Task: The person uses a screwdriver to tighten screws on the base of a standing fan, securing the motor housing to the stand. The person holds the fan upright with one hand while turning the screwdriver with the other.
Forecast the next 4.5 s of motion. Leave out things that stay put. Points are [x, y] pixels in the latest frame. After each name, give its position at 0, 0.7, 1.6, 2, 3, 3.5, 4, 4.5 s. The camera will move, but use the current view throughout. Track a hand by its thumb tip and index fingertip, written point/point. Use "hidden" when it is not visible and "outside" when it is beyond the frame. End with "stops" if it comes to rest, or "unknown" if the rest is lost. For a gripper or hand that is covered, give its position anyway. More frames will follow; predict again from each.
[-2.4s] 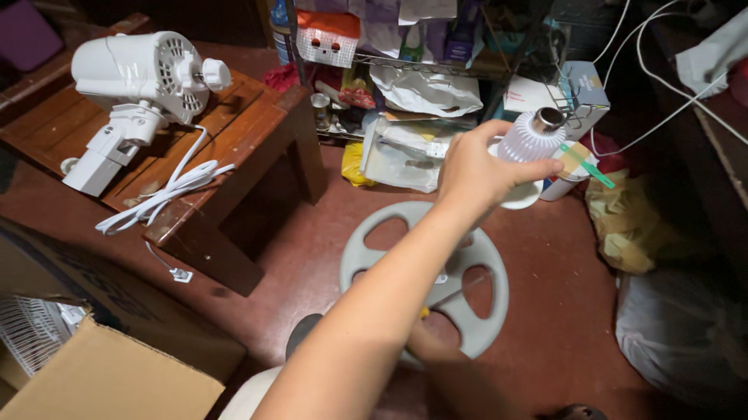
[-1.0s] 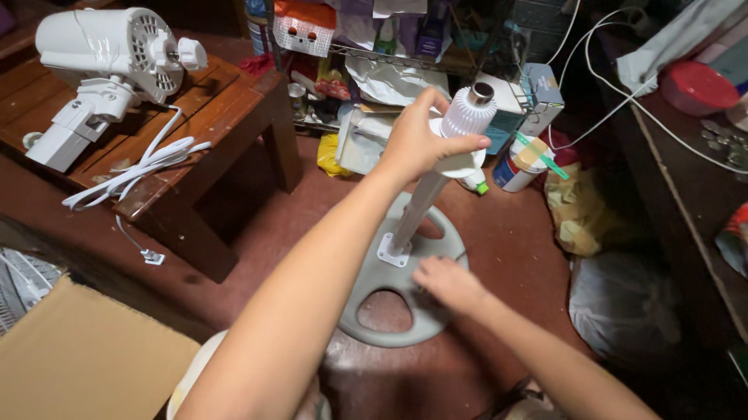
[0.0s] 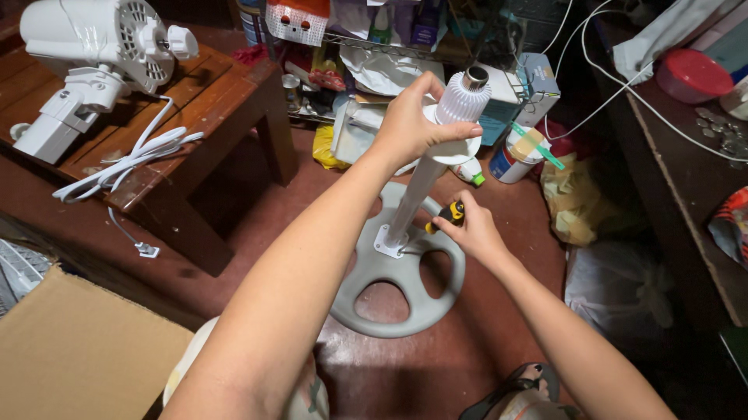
right hand: [434, 220]/[452, 203] [430, 233]/[434, 210] [428, 225]/[436, 205] [433, 223]/[441, 202] [426, 220]/[436, 211] [419, 221]/[430, 211] [422, 219]/[431, 214] [423, 221]/[438, 214]

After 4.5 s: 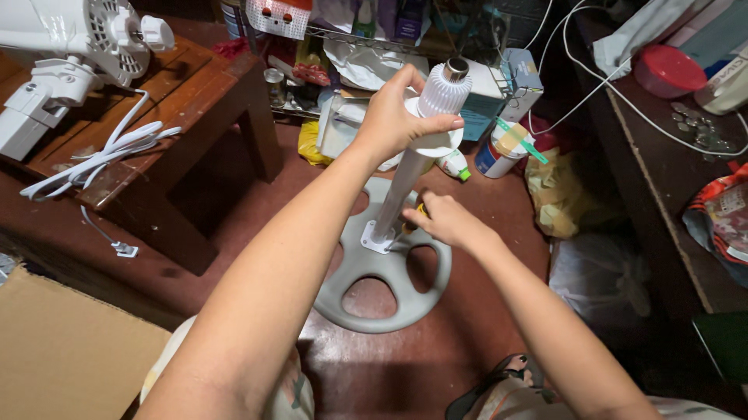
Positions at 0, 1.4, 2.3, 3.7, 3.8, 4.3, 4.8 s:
right hand: [409, 216]/[424, 209] [413, 221]/[417, 201] [405, 223]/[408, 208] [407, 226]/[411, 208] [404, 220]/[421, 210] [409, 221]/[424, 210] [413, 230]/[417, 211]

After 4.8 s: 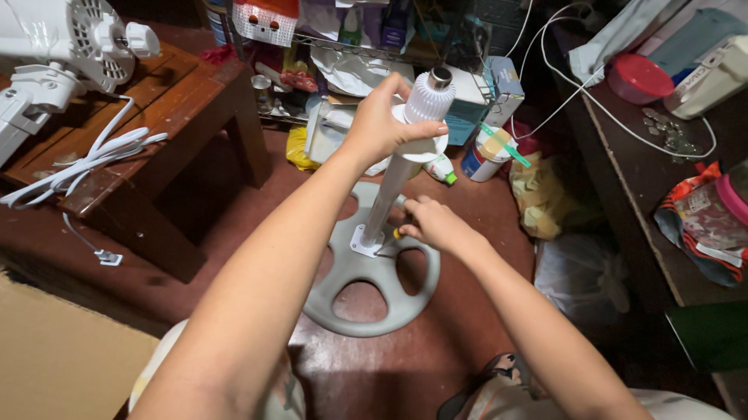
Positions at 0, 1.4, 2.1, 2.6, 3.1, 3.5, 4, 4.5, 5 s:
white fan stand with round grey base: [381, 207] [386, 187] [389, 183] [389, 185] [389, 188] [393, 183] stops
yellow and black screwdriver: [397, 233] [369, 222] [362, 219] [367, 223] stops
left hand: [442, 132]/[406, 103] [421, 122]/[416, 102] [421, 122]/[415, 102] [421, 124]/[414, 103] [400, 81]/[410, 104] [412, 94]/[422, 95] [409, 72]/[413, 87] [417, 67]/[416, 86] [415, 67]/[415, 85]
right hand: [402, 232]/[406, 213] [382, 222]/[375, 213] [364, 221]/[365, 200] [372, 227]/[371, 204] [372, 225]/[374, 208] [375, 226]/[372, 205] [380, 233]/[373, 204] [376, 224]/[383, 203] [373, 216]/[382, 197]

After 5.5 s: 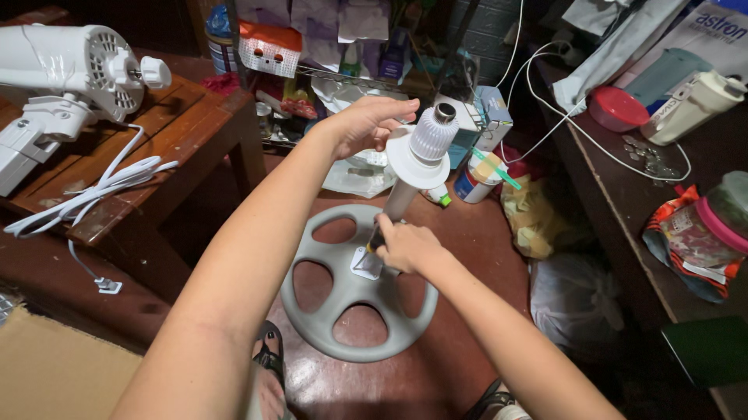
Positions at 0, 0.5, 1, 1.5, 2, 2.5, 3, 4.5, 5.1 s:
white fan stand with round grey base: [395, 208] [395, 209] [395, 208] [395, 209] [393, 210] [388, 226] [382, 224] [390, 221] [390, 224]
yellow and black screwdriver: [370, 245] [368, 240] [370, 246] [371, 246] [374, 241] [434, 240] [436, 267] [391, 296] [384, 304]
left hand: [414, 101]/[412, 119] [415, 102]/[412, 119] [416, 104]/[415, 120] [413, 118]/[411, 124] [385, 166]/[403, 129] [400, 190]/[409, 145] [419, 184]/[407, 142] [412, 171]/[424, 143] [409, 181]/[417, 169]
right hand: [377, 243]/[381, 222] [363, 243]/[372, 222] [364, 243]/[384, 223] [367, 249]/[387, 233] [362, 249]/[381, 225] [454, 209]/[451, 208] [407, 263]/[404, 252] [379, 312]/[399, 296] [370, 320]/[391, 310]

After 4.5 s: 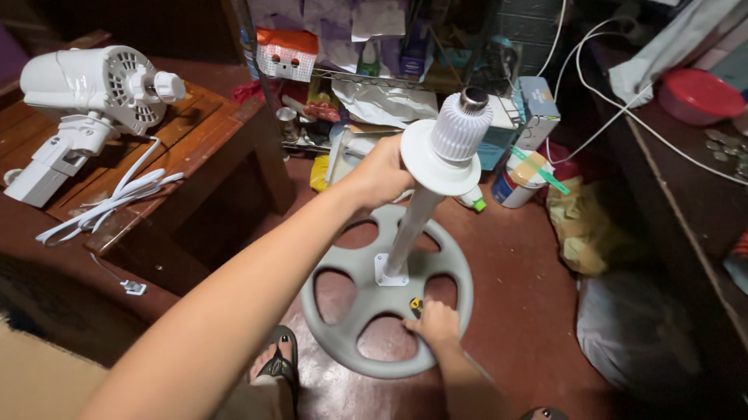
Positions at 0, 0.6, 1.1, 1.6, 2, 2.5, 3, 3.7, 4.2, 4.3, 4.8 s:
white fan stand with round grey base: [407, 236] [408, 238] [406, 242] [404, 253] [400, 255] [404, 254] stops
yellow and black screwdriver: [417, 308] [410, 316] [431, 289] [462, 252] [445, 240] [436, 242] [434, 243] [431, 241] [436, 240] stops
left hand: [432, 180]/[445, 148] [430, 190]/[440, 177] [409, 207]/[428, 173] [442, 143]/[432, 158] [453, 143]/[427, 148] [452, 142]/[435, 155] [447, 143]/[428, 141] [415, 141]/[422, 132] stops
right hand: [404, 325]/[426, 309] [395, 332]/[418, 322] [416, 292]/[437, 288] [458, 238]/[477, 231] [449, 228]/[466, 214] [440, 231]/[453, 215] [437, 234]/[447, 217] [434, 241]/[432, 218] [439, 228]/[437, 213] [442, 228]/[442, 215] [445, 235]/[447, 222]

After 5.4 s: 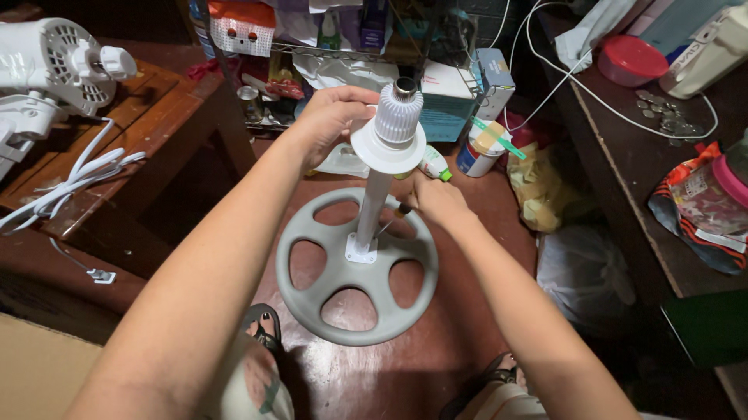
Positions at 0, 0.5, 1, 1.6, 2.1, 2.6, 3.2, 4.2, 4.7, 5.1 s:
yellow and black screwdriver: [402, 210] [399, 212] [399, 212] [398, 209] [406, 213] [414, 231] [392, 244] [383, 240] stops
right hand: [404, 198]/[417, 187] [402, 199]/[408, 191] [396, 199]/[408, 187] [402, 208]/[399, 195] [409, 206]/[419, 181] [424, 224]/[429, 206] [400, 243]/[402, 226] [383, 231]/[387, 219] [385, 230]/[398, 227] [388, 236]/[396, 225]

